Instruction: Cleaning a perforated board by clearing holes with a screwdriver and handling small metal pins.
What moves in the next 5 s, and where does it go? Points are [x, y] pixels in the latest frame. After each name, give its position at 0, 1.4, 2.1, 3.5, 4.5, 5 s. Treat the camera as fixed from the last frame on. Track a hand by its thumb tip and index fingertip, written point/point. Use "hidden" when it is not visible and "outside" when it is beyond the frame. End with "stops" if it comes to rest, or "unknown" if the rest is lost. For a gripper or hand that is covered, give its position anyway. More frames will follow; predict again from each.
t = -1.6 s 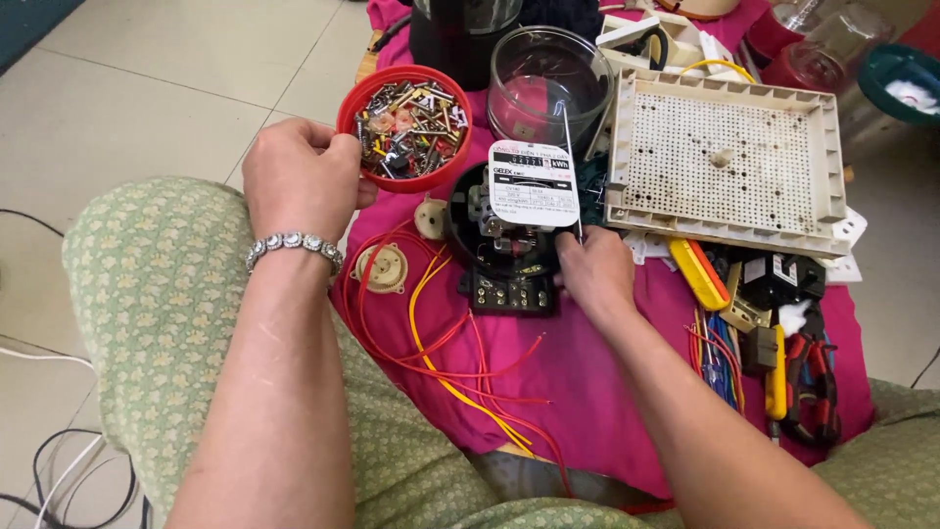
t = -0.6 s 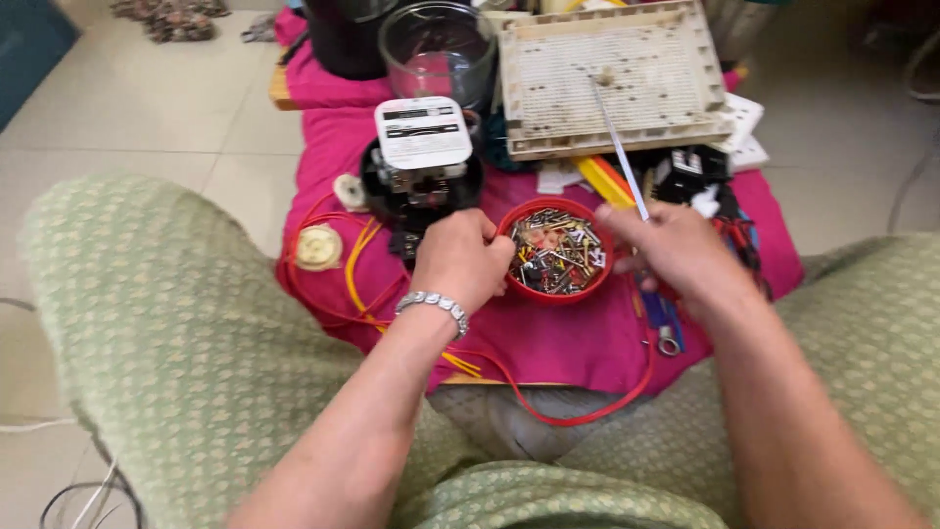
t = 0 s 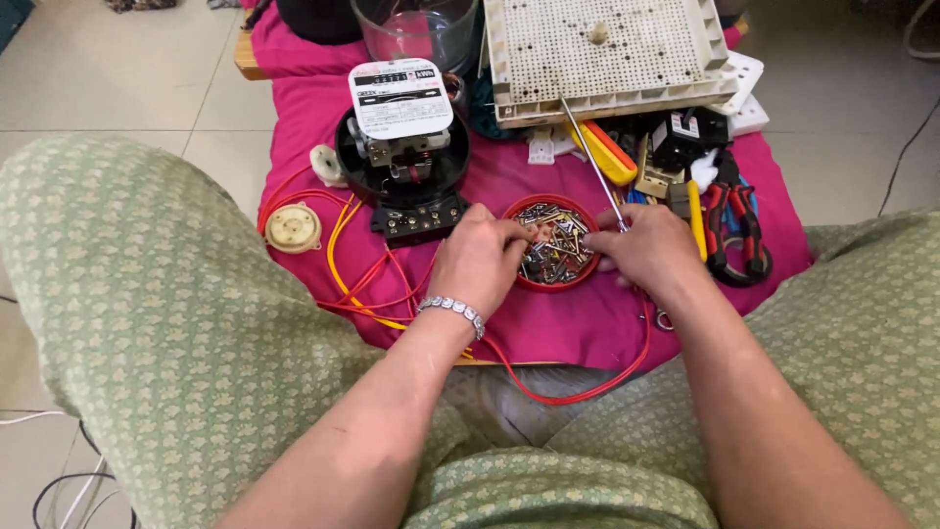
left hand: [520, 245]/[529, 243] [525, 231]/[541, 230] [551, 235]/[556, 227] [545, 258]/[550, 258] [539, 196]/[543, 196] [548, 213]/[541, 196]

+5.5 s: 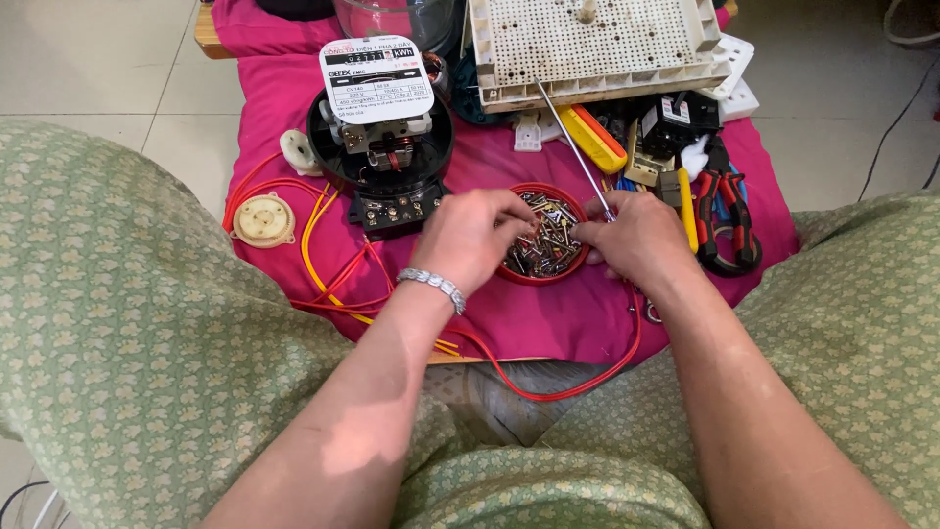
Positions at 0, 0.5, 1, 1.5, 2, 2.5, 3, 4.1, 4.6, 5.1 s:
left hand: [522, 229]/[533, 221] [516, 259]/[521, 258] [509, 243]/[514, 244] [531, 246]/[535, 243] [531, 285]/[530, 279] [526, 291]/[527, 272] [526, 291]/[524, 269] [528, 286]/[529, 268] [515, 236]/[526, 224] [505, 188]/[506, 176]

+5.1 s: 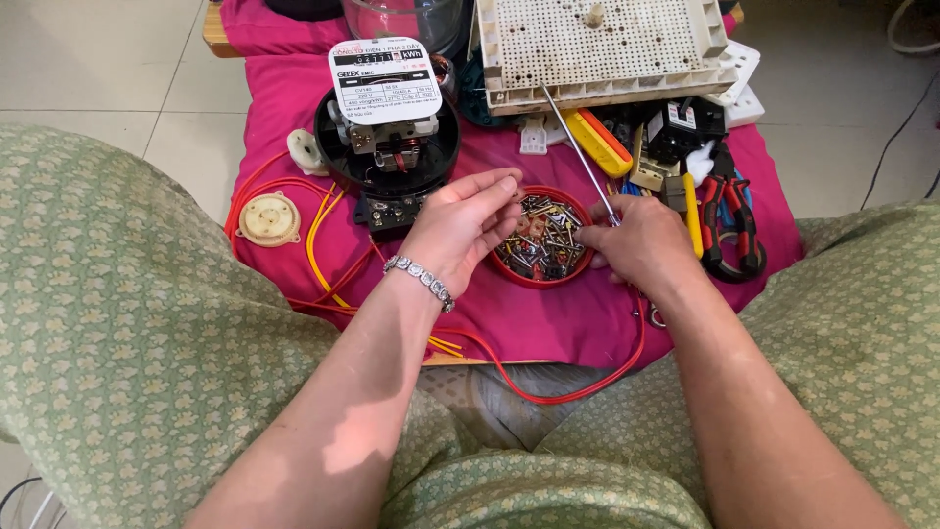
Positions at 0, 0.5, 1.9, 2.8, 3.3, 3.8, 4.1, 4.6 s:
long screwdriver with red handle: [605, 201] [606, 199] [589, 251] [581, 251] [614, 228] [640, 196] [668, 177] [704, 96]
cream perforated plastic board: [598, 38] [598, 38] [598, 38] [598, 38] [598, 38] outside outside [632, 36]
small metal screw: [519, 190] [521, 188] [476, 155] [489, 149] [539, 107] [590, 58] [637, 13] outside
left hand: [512, 183]/[513, 171] [516, 186]/[526, 173] [459, 144]/[472, 151] [475, 139]/[494, 145] [475, 115]/[490, 138] [511, 63]/[524, 85] [516, 67]/[520, 69] [509, 74]/[510, 79]
right hand: [585, 243]/[591, 225] [587, 242]/[590, 223] [610, 284]/[590, 245] [599, 274]/[577, 243] [631, 258]/[616, 225] [652, 230]/[643, 200] [670, 210]/[669, 177] [636, 177]/[660, 121]

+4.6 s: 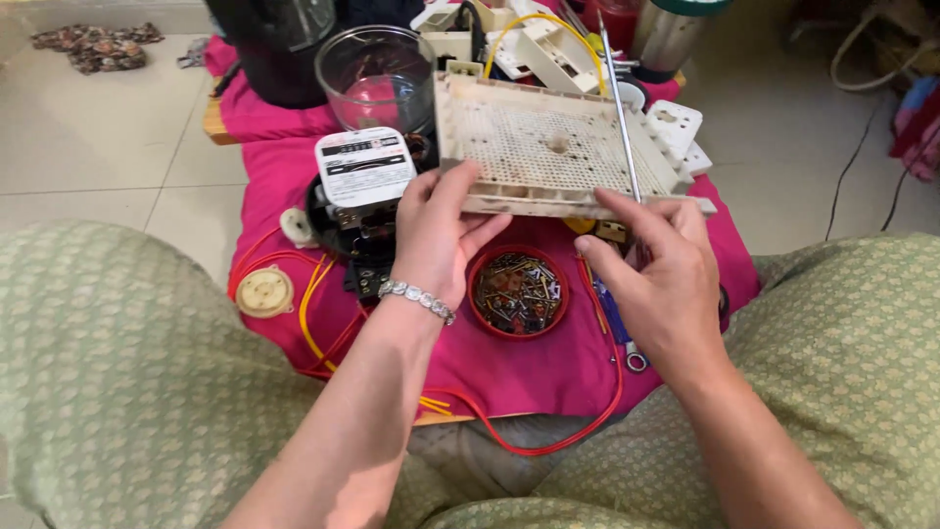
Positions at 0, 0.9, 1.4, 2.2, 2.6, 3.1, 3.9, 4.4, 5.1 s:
long screwdriver with red handle: [633, 176] [834, 38] [731, 165] [636, 283] [622, 276] [626, 243] [631, 191] [628, 185] [623, 195]
cream perforated plastic board: [558, 144] [628, 66] [551, 115] [488, 261] [486, 265] [483, 255] [453, 207] [447, 200] [447, 189]
left hand: [466, 167]/[470, 166] [438, 149]/[386, 125] [447, 163]/[445, 126] [356, 168]/[383, 166] [363, 167]/[378, 174] [348, 165]/[366, 174] [290, 161]/[313, 167] [283, 167]/[308, 170] [263, 168]/[316, 147]
right hand: [586, 246]/[601, 197] [713, 121]/[740, 75] [692, 134]/[670, 137] [612, 236]/[610, 260] [591, 233]/[586, 242] [593, 229]/[587, 234] [627, 225]/[620, 242] [631, 216]/[621, 238] [625, 217]/[613, 242]

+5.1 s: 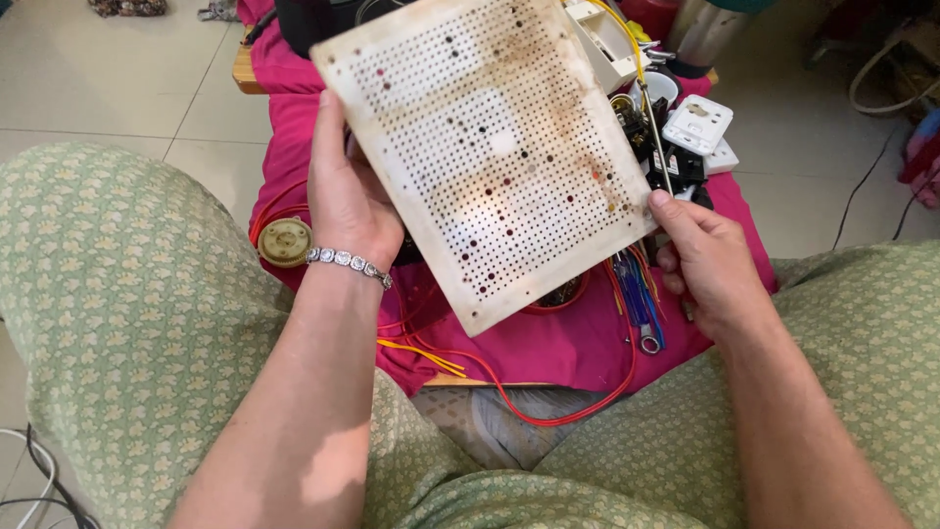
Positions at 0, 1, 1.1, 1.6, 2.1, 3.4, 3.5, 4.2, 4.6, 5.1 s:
long screwdriver with red handle: [665, 173] [660, 260] [663, 265] [696, 259] [698, 249] [701, 261] [700, 259] [675, 253] [663, 259] [674, 246]
cream perforated plastic board: [496, 147] [533, 218] [535, 221] [590, 161] [630, 132] [566, 216] [558, 202] [516, 123] [522, 126] [542, 120]
left hand: [324, 103]/[372, 91] [403, 112]/[424, 121] [409, 113]/[427, 125] [404, 107]/[462, 120] [455, 154]/[476, 149] [462, 151]/[482, 157] [450, 143]/[475, 153] [388, 122]/[419, 116] [398, 117]/[410, 120] [415, 121]/[431, 120]
right hand: [665, 195]/[648, 221] [650, 189]/[636, 227] [647, 193]/[635, 227] [710, 166]/[668, 165] [734, 169]/[697, 174] [683, 190]/[654, 215] [685, 183]/[658, 220] [672, 177]/[649, 222] [646, 184]/[641, 224] [685, 168]/[660, 187]

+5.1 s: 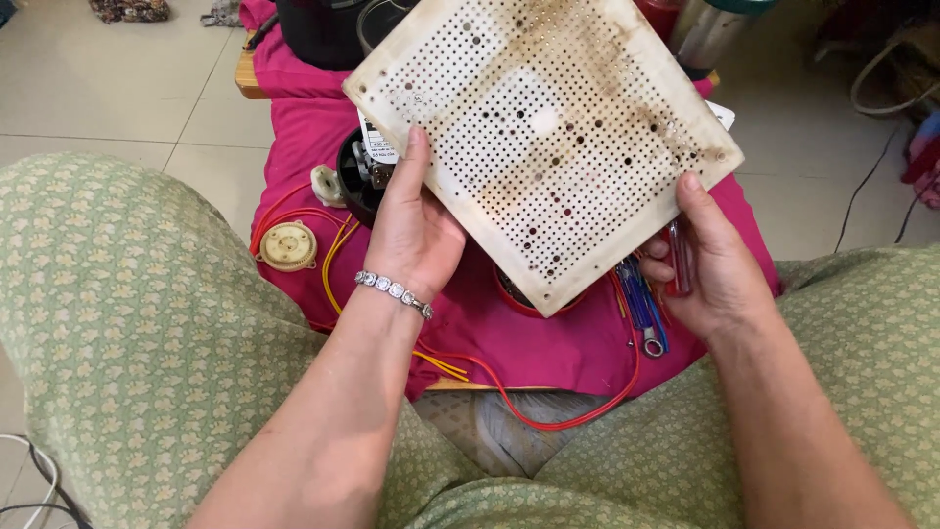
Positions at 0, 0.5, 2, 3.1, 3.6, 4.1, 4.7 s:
cream perforated plastic board: [543, 123] [540, 128] [526, 144] stops

